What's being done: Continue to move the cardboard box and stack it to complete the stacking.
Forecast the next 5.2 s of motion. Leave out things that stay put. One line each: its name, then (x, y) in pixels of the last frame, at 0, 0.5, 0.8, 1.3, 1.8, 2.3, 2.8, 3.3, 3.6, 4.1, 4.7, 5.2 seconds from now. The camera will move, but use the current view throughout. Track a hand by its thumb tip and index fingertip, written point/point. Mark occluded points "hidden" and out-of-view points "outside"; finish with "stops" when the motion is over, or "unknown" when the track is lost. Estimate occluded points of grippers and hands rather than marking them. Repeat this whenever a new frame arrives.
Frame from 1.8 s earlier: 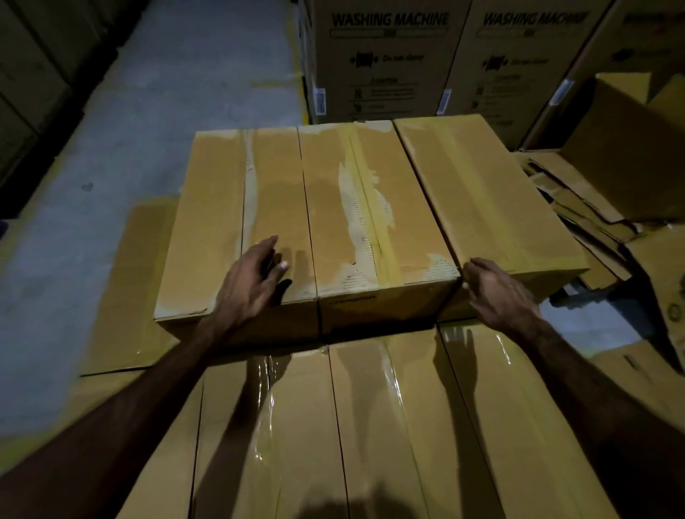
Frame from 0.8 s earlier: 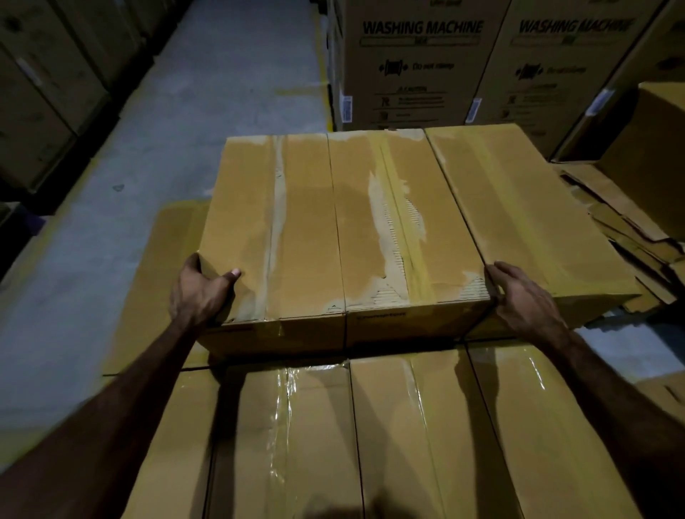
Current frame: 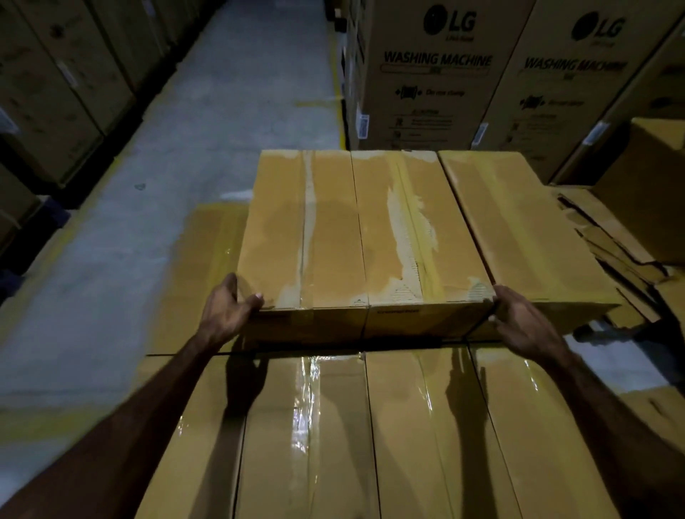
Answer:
left hand: (265, 294)/(245, 281) (234, 420)/(216, 357) outside/(119, 501) unknown
right hand: (489, 318)/(492, 292) (419, 440)/(452, 394) outside/(387, 513) unknown

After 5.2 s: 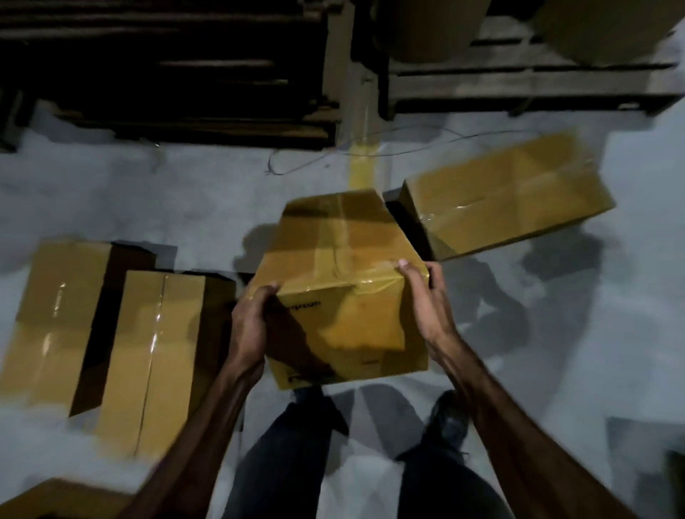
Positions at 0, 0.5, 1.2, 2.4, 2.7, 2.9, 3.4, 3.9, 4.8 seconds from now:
Crompton cardboard box with yellow tape: (340, 280) (535, 354) hidden hidden hidden hidden hidden hidden hidden

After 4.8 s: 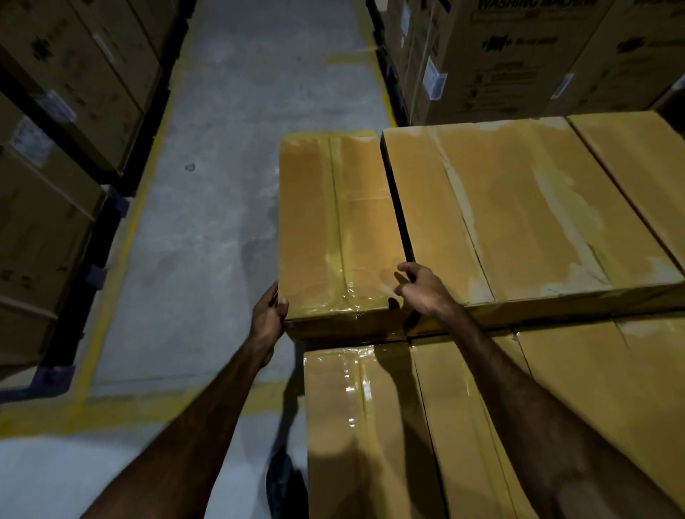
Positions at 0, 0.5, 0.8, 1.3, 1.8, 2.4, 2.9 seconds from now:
left hand: (283, 302)/(284, 278) (286, 304)/(287, 283) (288, 305)/(290, 284) (288, 309)/(288, 286) (291, 308)/(292, 286) (290, 309)/(291, 284) (285, 305)/(288, 303)
right hand: (397, 288)/(400, 261) (391, 282)/(393, 266) (429, 290)/(425, 277) (430, 301)/(425, 275) (437, 311)/(421, 278) (438, 316)/(417, 273) (426, 317)/(406, 277)

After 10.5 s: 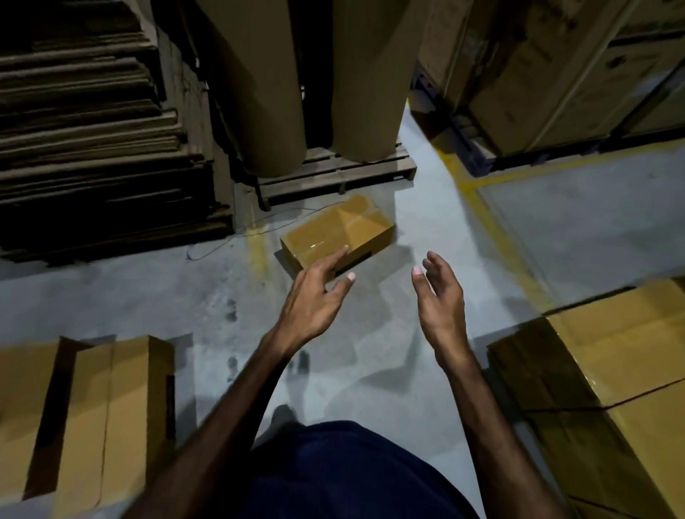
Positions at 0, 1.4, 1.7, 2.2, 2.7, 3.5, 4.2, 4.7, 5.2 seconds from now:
Crompton cardboard box with clear tape: (338, 235) (338, 235) (338, 235) (348, 237) (329, 254) (510, 259) (648, 308) outside outside
left hand: (354, 270)/(345, 242) (285, 202)/(284, 199) (283, 227)/(283, 224) (287, 234)/(287, 235) (305, 184)/(296, 194) (517, 97)/(496, 116) outside outside outside
right hand: (416, 267)/(431, 252) (333, 210)/(342, 213) (328, 249)/(336, 258) (317, 262)/(325, 263) (361, 205)/(367, 216) (629, 200)/(618, 235) outside outside outside

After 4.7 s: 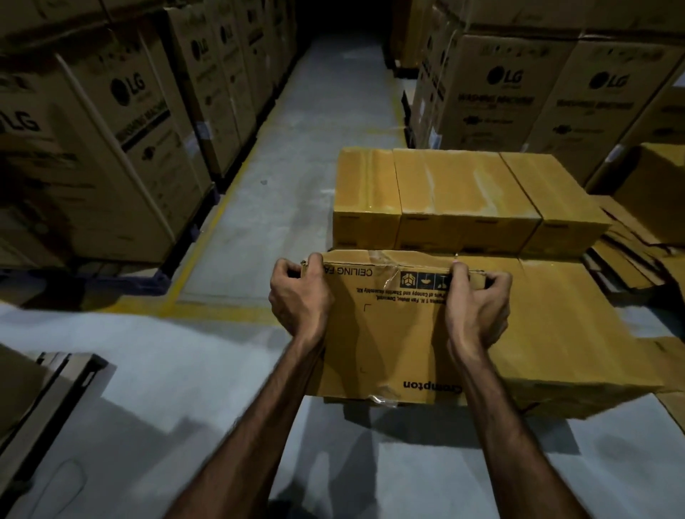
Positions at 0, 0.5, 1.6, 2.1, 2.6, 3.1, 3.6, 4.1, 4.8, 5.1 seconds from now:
Crompton cardboard box with clear tape: (391, 321) (377, 278) (370, 290) (369, 287) (369, 285) (371, 284) (367, 283) stops
left hand: (310, 254)/(306, 275) (314, 228)/(315, 239) (317, 350)/(323, 332) (318, 346)/(322, 333) (322, 343)/(323, 335) (322, 346)/(324, 335) (319, 340)/(320, 332) (320, 338)/(323, 327) (323, 338)/(324, 324) (323, 331)/(324, 323)
right hand: (464, 261)/(483, 277) (433, 234)/(447, 244) (410, 341)/(418, 332) (408, 348)/(409, 337) stops

